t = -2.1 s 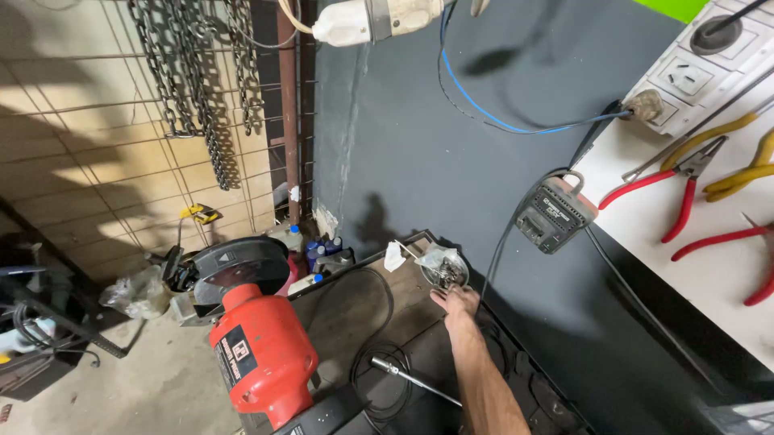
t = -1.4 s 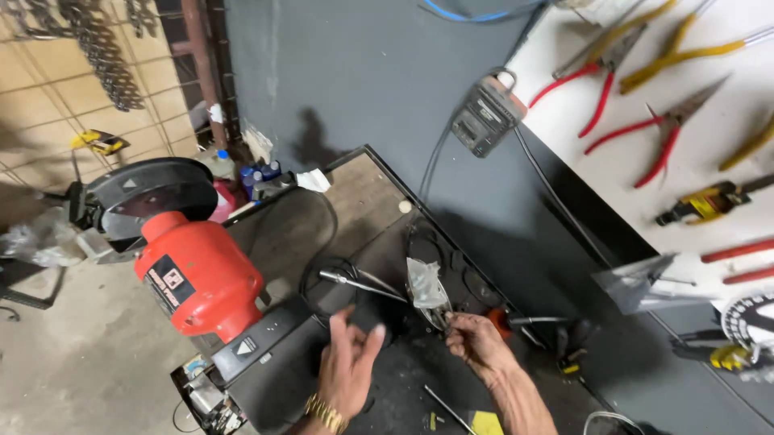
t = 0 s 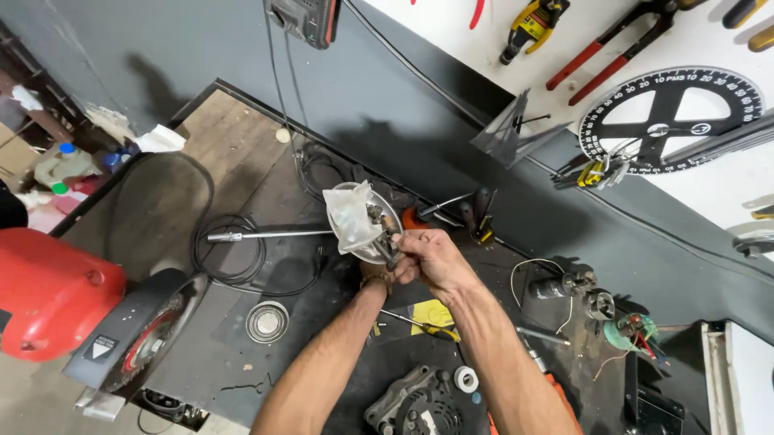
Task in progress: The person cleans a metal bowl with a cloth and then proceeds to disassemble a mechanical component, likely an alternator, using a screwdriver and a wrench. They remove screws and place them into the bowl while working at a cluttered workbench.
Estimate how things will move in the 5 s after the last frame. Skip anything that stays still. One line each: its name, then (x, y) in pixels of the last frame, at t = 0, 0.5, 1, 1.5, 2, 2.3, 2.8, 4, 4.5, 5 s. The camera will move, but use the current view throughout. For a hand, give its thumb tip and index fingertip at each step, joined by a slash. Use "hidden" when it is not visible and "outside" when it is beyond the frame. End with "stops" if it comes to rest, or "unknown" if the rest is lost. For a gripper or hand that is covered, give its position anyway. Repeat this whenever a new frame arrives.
round metal bowl: (365, 222) (309, 284) (248, 348) (231, 369) (216, 354) (229, 347) (213, 361) (213, 363) (222, 335) (233, 335)
small clear plastic bag: (351, 217) (292, 287) (216, 362) (234, 365) (255, 308) (258, 317) (244, 326) hidden hidden hidden
bunch of screws and small metal parts: (381, 232) (327, 287) (274, 320) (217, 354) (204, 342) (221, 335) (208, 352) (245, 332) (241, 321) (238, 309)
left hand: (398, 268)/(405, 270) (252, 262)/(317, 260) (202, 333)/(249, 309) (187, 359)/(219, 331) (177, 360)/(214, 329) (194, 344)/(207, 331) (179, 368)/(191, 343) (185, 368)/(193, 336) (201, 331)/(204, 301) (207, 322)/(216, 294)
right hand: (389, 240)/(391, 250) (340, 285)/(345, 302) (222, 394)/(207, 352) (247, 385)/(221, 365) (257, 327)/(239, 310) (257, 328)/(240, 303) (263, 350)/(235, 311) (257, 327)/(242, 318) (220, 333)/(209, 316) (212, 325)/(209, 308)

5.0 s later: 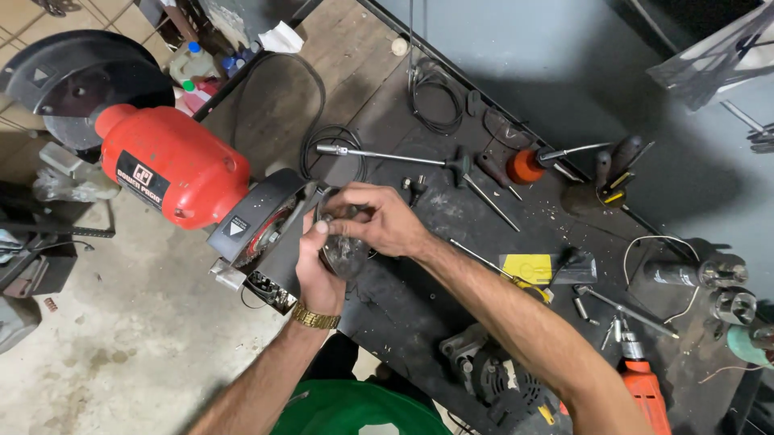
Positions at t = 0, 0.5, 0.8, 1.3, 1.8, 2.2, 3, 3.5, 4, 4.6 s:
round metal bowl: (342, 242) (336, 254) (331, 257) (341, 259) (338, 282) (331, 265) (422, 236) (403, 233) (328, 299) (348, 286)
bunch of screws and small metal parts: (351, 217) (358, 244) (374, 237) (358, 277) (350, 243) (384, 241) hidden hidden hidden hidden
left hand: (323, 225)/(330, 200) (307, 246)/(315, 226) (298, 255)/(309, 219) (304, 259)/(320, 233) (309, 269)/(323, 247) (290, 246)/(316, 232) (415, 264)/(407, 259) (364, 251)/(367, 239) (344, 362)/(307, 246) (301, 309)/(320, 306)
right hand: (326, 228)/(325, 211) (352, 254)/(342, 238) (361, 247)/(355, 229) (333, 283)/(332, 271) (332, 251)/(333, 239) (357, 266)/(358, 226) (431, 242)/(414, 199) (402, 233)/(395, 196) (341, 346)/(358, 244) (393, 281)/(385, 282)

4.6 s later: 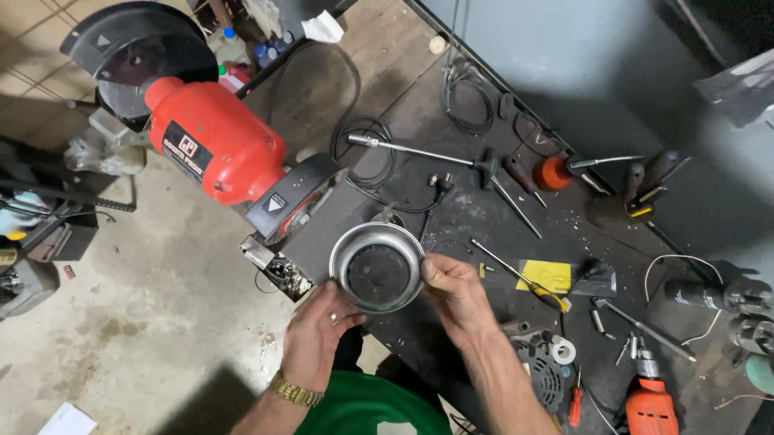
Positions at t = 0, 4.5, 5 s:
left hand: (331, 285)/(348, 285) (238, 336)/(242, 339) unknown
right hand: (423, 266)/(414, 267) (371, 159)/(374, 121) (364, 120)/(358, 104)

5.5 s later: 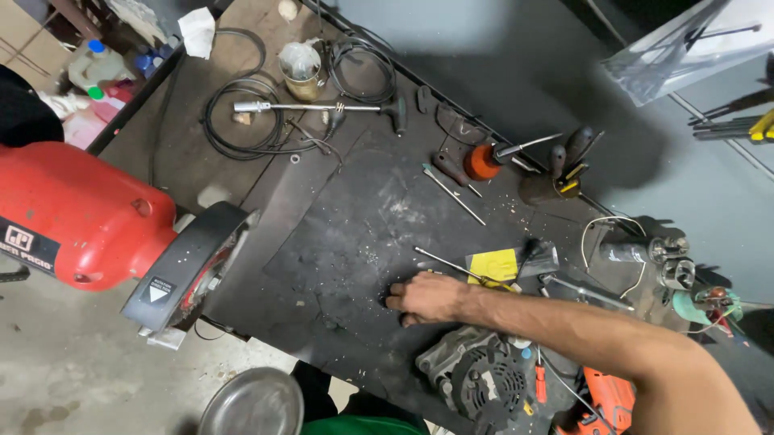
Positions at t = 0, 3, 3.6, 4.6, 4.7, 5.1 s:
round metal bowl: (252, 408) (455, 421) (340, 300) (344, 266) stops
black cloth: hidden outside (277, 302) (296, 265) (308, 255) (311, 279)
left hand: (295, 423)/(296, 427) outside (328, 325)/(307, 291) (353, 302)/(368, 267) (351, 296)/(372, 264) (349, 297)/(355, 275)
right hand: (404, 325)/(398, 309) outside (373, 327)/(377, 309) (367, 285)/(371, 277) (371, 283)/(374, 277) (374, 277)/(375, 276)

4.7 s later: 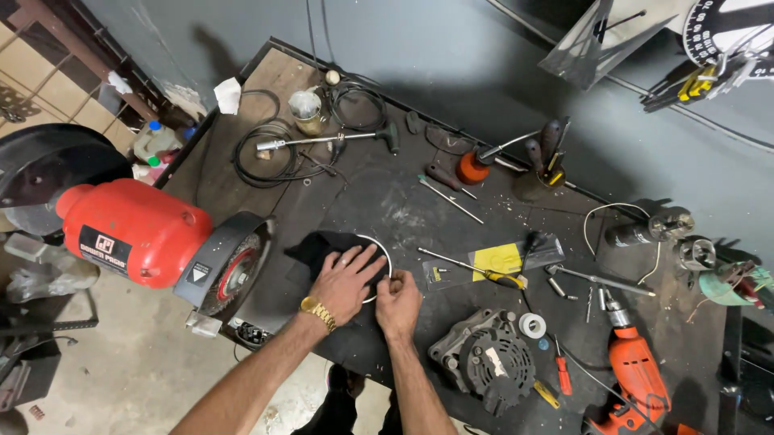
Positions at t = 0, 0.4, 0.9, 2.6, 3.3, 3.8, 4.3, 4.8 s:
round metal bowl: (362, 265) (357, 264) (362, 267) (352, 256) (357, 260) (350, 259) (346, 262) (335, 288)
black cloth: (324, 255) (327, 279) (323, 258) (247, 390) (317, 234) (328, 280) (332, 317) (339, 367)
left hand: (365, 289)/(381, 258) (364, 291)/(369, 273) (355, 258)/(360, 233) (266, 382)/(260, 358) (354, 252)/(354, 247) (345, 291)/(333, 280) outside (323, 380)/(328, 365)
right hand: (384, 279)/(387, 275) (386, 274)/(388, 275) (382, 280)/(383, 274) (375, 251)/(387, 257) (382, 265)/(384, 262) (377, 269)/(380, 265) (380, 279)/(386, 268) (371, 302)/(379, 288)

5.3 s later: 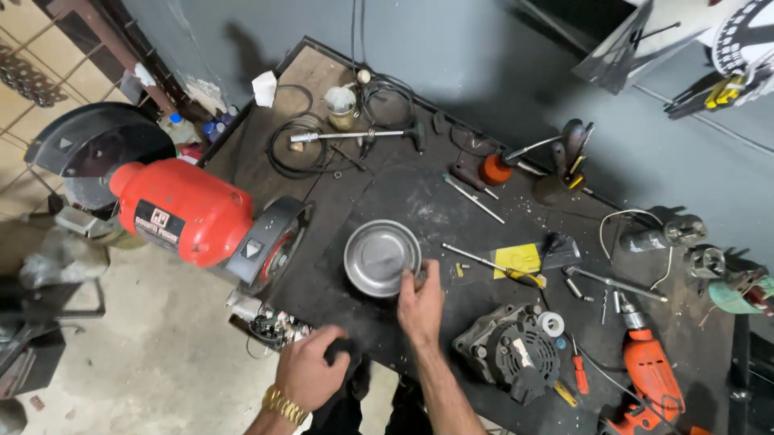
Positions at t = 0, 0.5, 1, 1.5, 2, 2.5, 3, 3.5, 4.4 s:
round metal bowl: (382, 257) (399, 259) stops
black cloth: (340, 352) (342, 189) (346, 156) stops
grey alternator: (512, 352) (512, 352) (512, 352) (512, 352) (512, 352) (529, 347) (530, 348) (534, 350) (541, 349)
left hand: (340, 351)/(347, 338) (383, 193)/(396, 179) (420, 330)/(425, 322) (395, 273)/(400, 271) (383, 273)/(392, 255) (526, 355)/(517, 321) (529, 347)/(525, 332) (528, 352)/(525, 340) (535, 346)/(531, 337)
right hand: (408, 273)/(410, 272) (426, 287)/(419, 294) (451, 304)/(413, 289) (432, 395)/(412, 376) (564, 413)/(550, 405) (562, 372)/(578, 334) (531, 391)/(552, 336) (542, 398)/(575, 328) (543, 394)/(579, 334)

